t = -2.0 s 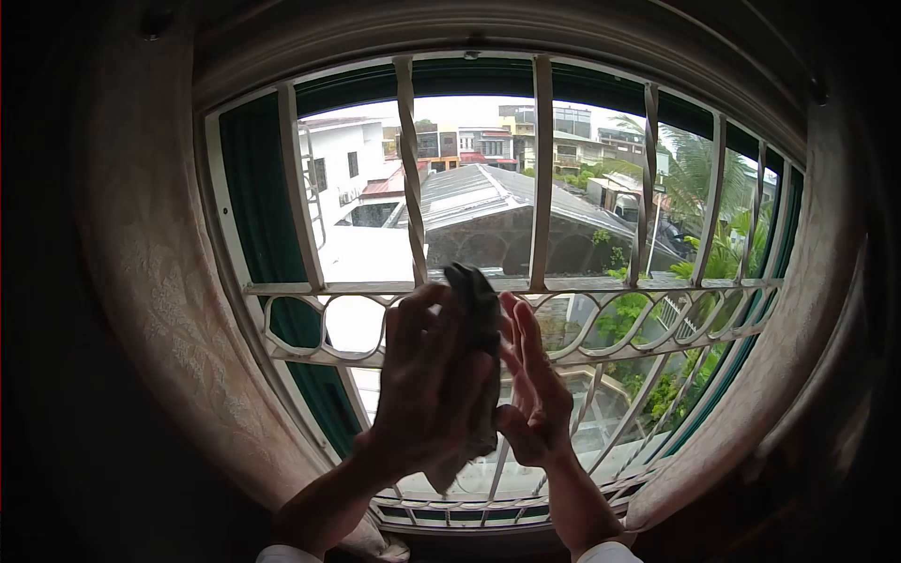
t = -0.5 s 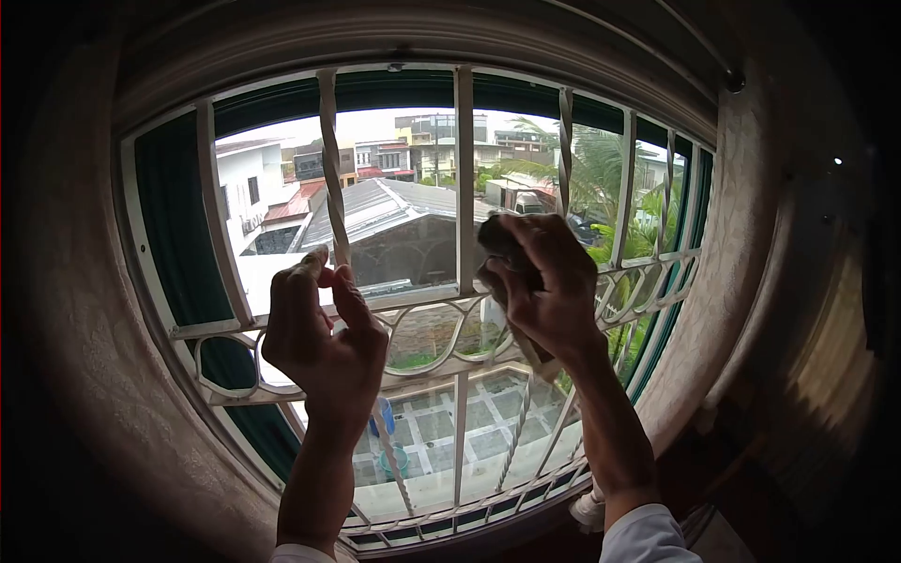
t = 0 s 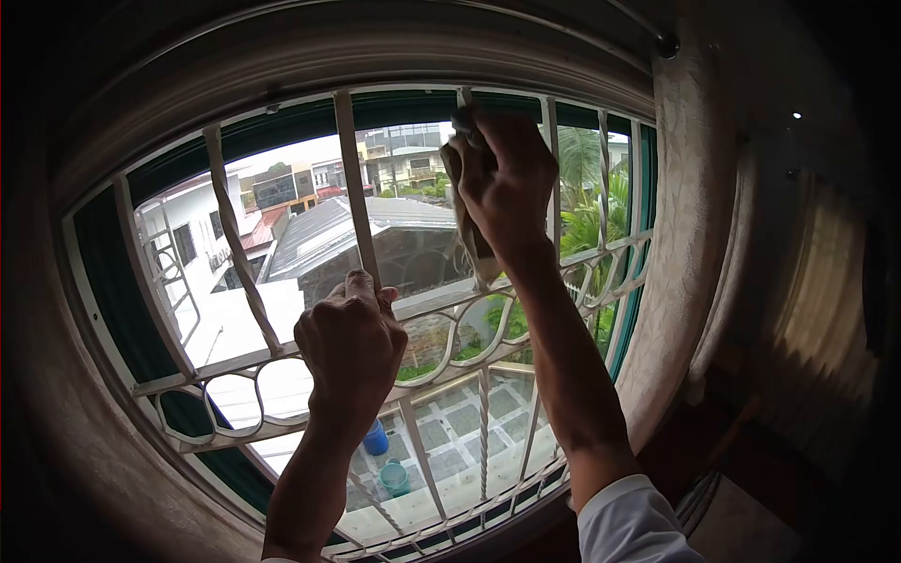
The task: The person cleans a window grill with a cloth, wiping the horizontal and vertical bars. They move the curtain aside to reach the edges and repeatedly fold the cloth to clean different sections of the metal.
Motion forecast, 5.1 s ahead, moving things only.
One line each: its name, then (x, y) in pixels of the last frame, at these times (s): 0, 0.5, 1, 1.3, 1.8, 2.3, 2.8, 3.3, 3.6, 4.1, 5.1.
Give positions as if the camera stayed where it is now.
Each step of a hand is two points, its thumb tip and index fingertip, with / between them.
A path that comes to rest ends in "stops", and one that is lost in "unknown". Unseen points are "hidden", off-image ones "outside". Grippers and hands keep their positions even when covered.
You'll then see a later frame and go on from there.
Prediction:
gray cleaning cloth: (463, 183) (468, 182) (567, 273) (550, 194) (551, 170) (610, 262) (603, 239) (615, 250) (636, 258) (632, 227) (653, 174)
left hand: (378, 289)/(370, 296) (374, 281)/(372, 296) (486, 239)/(472, 246) (479, 239)/(472, 237) (476, 241)/(476, 243) (567, 237)/(555, 236) (553, 229)/(551, 231) stops
right hand: (467, 144)/(471, 127) (462, 130)/(460, 117) (556, 254)/(573, 233) (552, 157)/(562, 142) (550, 123)/(557, 118) (606, 238)/(619, 228) (603, 206)/(609, 203) (622, 215)/(629, 210) (639, 221)/(648, 218) (638, 183)/(641, 181) (653, 136)/(661, 132)

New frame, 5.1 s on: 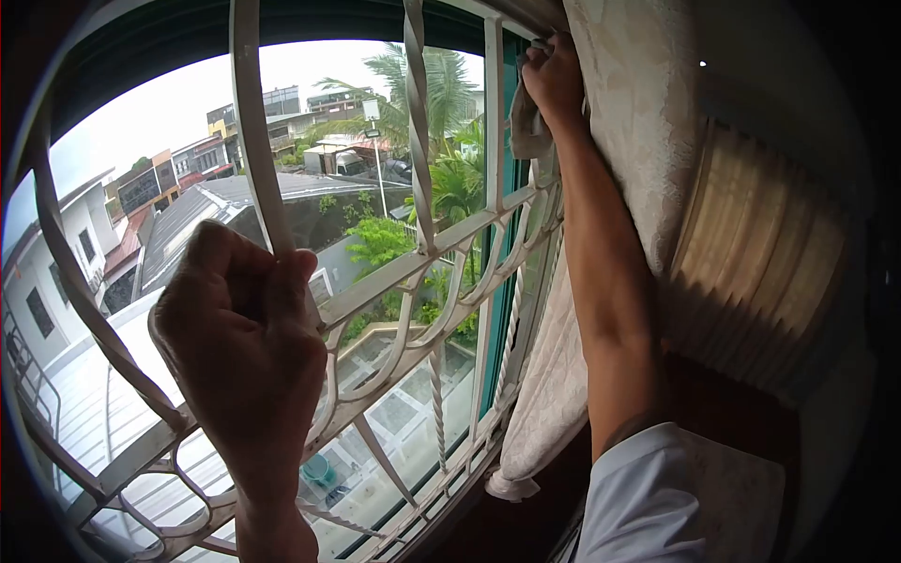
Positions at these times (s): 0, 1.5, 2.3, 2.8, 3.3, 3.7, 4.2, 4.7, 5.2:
gray cleaning cloth: (525, 110) (474, 366) (419, 419) (430, 346) (427, 471) outside outside outside outside
left hand: (295, 256)/(275, 285) (280, 273)/(278, 270) (302, 249)/(285, 266) (300, 270)/(288, 288) (290, 280)/(288, 281) (396, 562)/(377, 557) outside outside outside
right hand: (526, 54)/(540, 49) (471, 326)/(470, 316) (421, 373)/(422, 359) (428, 323)/(428, 312) (444, 440)/(431, 432) (349, 559)/outside outside outside outside

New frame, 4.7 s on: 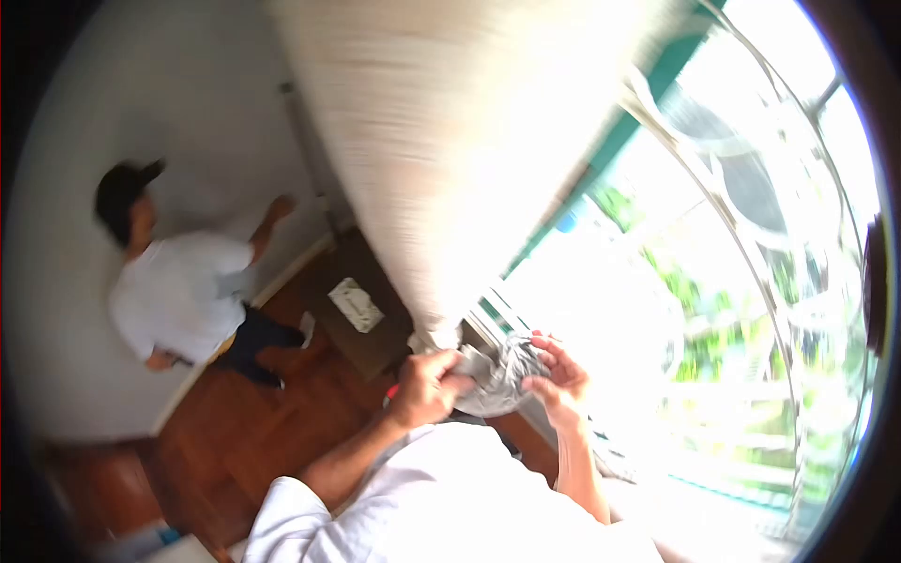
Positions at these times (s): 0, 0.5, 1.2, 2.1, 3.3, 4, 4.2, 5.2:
gray cleaning cloth: (496, 376) (558, 395) (550, 401) (567, 388) (659, 199) (661, 197) (650, 209) (660, 142)
left hand: (469, 374)/(461, 368) (514, 389)/(518, 367) (558, 342)/(550, 359) (552, 387)/(568, 368) (671, 271)/(698, 258) (674, 247)/(698, 232) (662, 220)/(681, 200) (682, 212)/(696, 180)
right hand: (521, 380)/(532, 344) (571, 395)/(580, 395) (578, 428)/(585, 428) (609, 371)/(637, 343) (740, 284)/(768, 267) (737, 281)/(767, 258) (737, 283)/(763, 265) (731, 298)/(762, 272)

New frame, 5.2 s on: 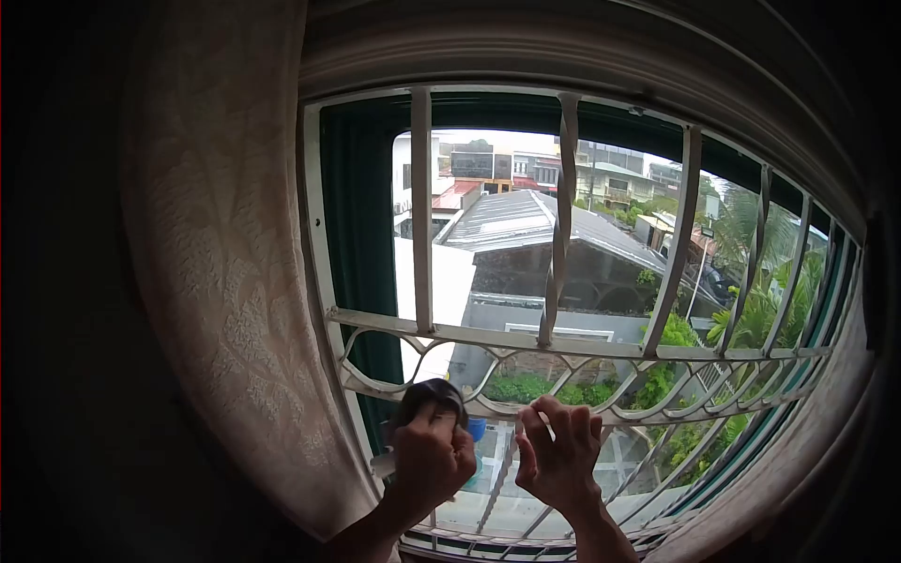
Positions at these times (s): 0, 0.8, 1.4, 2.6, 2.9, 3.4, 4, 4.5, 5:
gray cleaning cloth: (427, 404) (455, 406) (470, 362) (385, 322) (352, 303) (438, 336) (420, 159) (378, 320) (398, 406)
left hand: (456, 428)/(456, 406) (469, 427)/(477, 406) (489, 402)/(507, 372) (400, 364)/(404, 319) (366, 353)/(375, 326) (448, 378)/(459, 346) (445, 199)/(450, 182) (378, 354)/(396, 316) (408, 438)/(403, 392)
right hand: (522, 435)/(524, 413) (525, 431)/(525, 407) (526, 430)/(523, 406) (536, 384)/(558, 330) (544, 384)/(559, 333) (548, 386)/(567, 336) (546, 382)/(565, 336) (545, 376)/(555, 331) (545, 374)/(556, 331)

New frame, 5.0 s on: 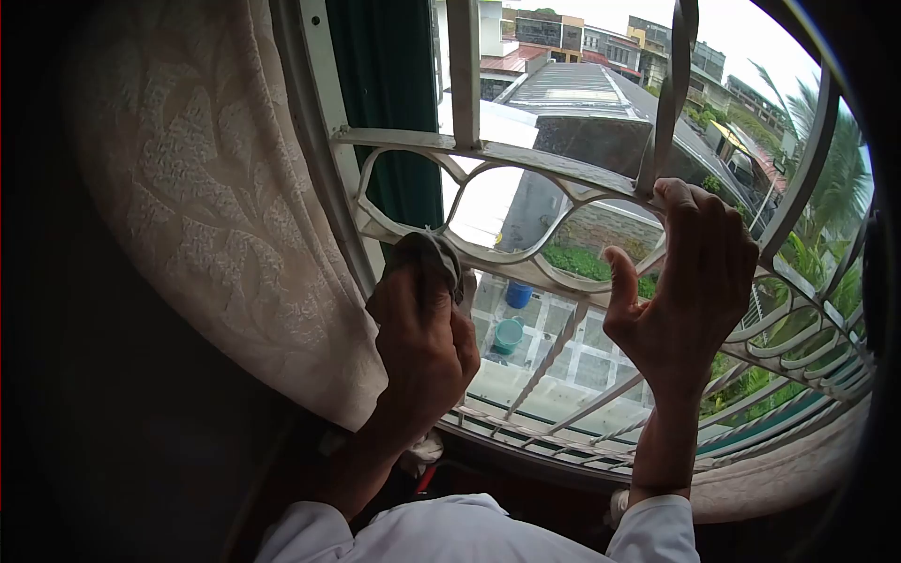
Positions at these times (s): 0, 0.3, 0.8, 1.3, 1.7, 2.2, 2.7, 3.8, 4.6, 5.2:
gray cleaning cloth: (427, 262) (497, 295) (536, 379) (536, 441) (572, 447) (663, 360) (667, 353) (733, 398) (768, 390) (776, 391)
left hand: (436, 308)/(434, 243) (506, 336)/(506, 277) (519, 384)/(549, 350) (509, 435)/(534, 421) (542, 407)/(558, 397) (591, 322)/(610, 279) (567, 331)/(592, 269) (547, 342)/(591, 272) (552, 349)/(592, 270) (554, 348)/(602, 272)
right hand: (633, 246)/(663, 184) (633, 251)/(662, 180) (632, 278)/(670, 208) (548, 448)/(555, 428) (598, 458)/(593, 428) (648, 357)/(678, 331) (655, 355)/(673, 333) (712, 389)/(754, 368) (752, 393)/(777, 366) (763, 394)/(785, 376)

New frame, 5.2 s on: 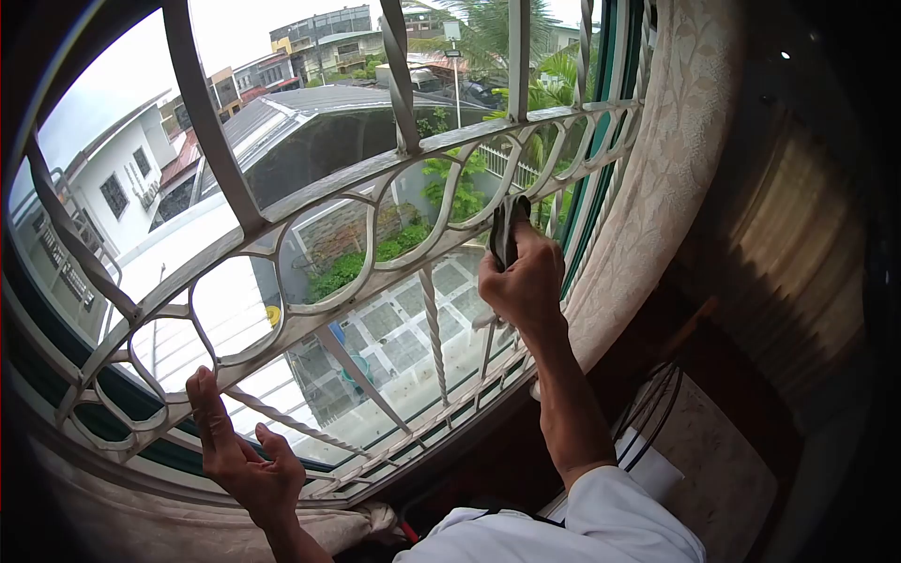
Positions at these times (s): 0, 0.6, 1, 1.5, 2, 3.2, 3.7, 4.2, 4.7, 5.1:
gray cleaning cloth: (505, 239) (446, 285) (410, 430) (409, 448) (381, 483) (312, 502) (278, 520) (223, 513) (174, 488) (165, 480)
left hand: (249, 433)/(202, 365) (253, 438)/(200, 366) (357, 460)/(329, 424) (378, 459)/(377, 450) (354, 464)/(354, 461) (286, 490)/(272, 483) (243, 507)/(231, 497) (212, 501)/(187, 493) (173, 488)/(158, 478) (165, 476)/(151, 468)
right hand: (492, 256)/(501, 219) (436, 304)/(435, 261) (409, 423)/(393, 403) (409, 431)/(392, 425) (403, 467)/(377, 433) (331, 507)/(313, 484) (270, 505)/(254, 481) (207, 477)/(201, 472) (173, 478)/(163, 466) (157, 450)/(155, 436)

